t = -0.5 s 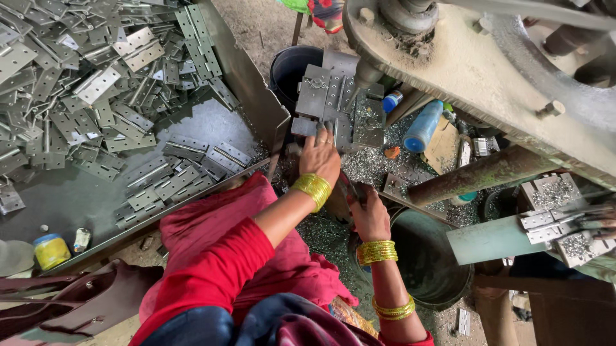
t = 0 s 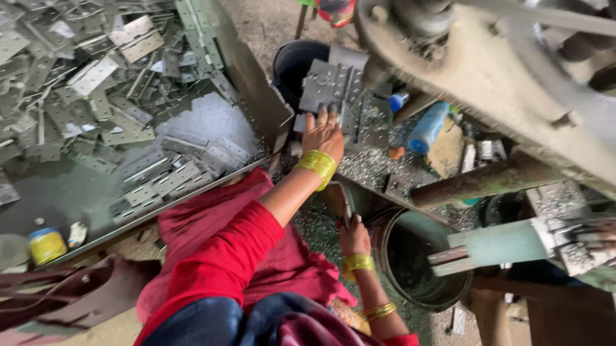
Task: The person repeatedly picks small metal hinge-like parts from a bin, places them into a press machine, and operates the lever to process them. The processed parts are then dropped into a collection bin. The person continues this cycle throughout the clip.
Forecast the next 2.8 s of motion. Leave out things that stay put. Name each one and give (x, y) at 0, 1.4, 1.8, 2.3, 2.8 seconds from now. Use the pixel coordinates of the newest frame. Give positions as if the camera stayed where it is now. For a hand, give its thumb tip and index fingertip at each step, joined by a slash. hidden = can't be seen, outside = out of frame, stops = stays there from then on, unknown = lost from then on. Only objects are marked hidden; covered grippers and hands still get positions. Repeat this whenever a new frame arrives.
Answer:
metal hinge: (342, 91) (351, 70) hidden hidden hidden
press lever handle: (347, 207) (347, 211) (387, 167) (388, 168) (378, 171)
left hand: (340, 138)/(332, 125) (342, 115)/(343, 97) (335, 143)/(345, 138) (351, 144)/(355, 127) (342, 140)/(332, 139)
right hand: (337, 222)/(347, 223) (339, 224)/(349, 224) (367, 175)/(383, 162) (374, 176)/(383, 168) (364, 184)/(373, 173)

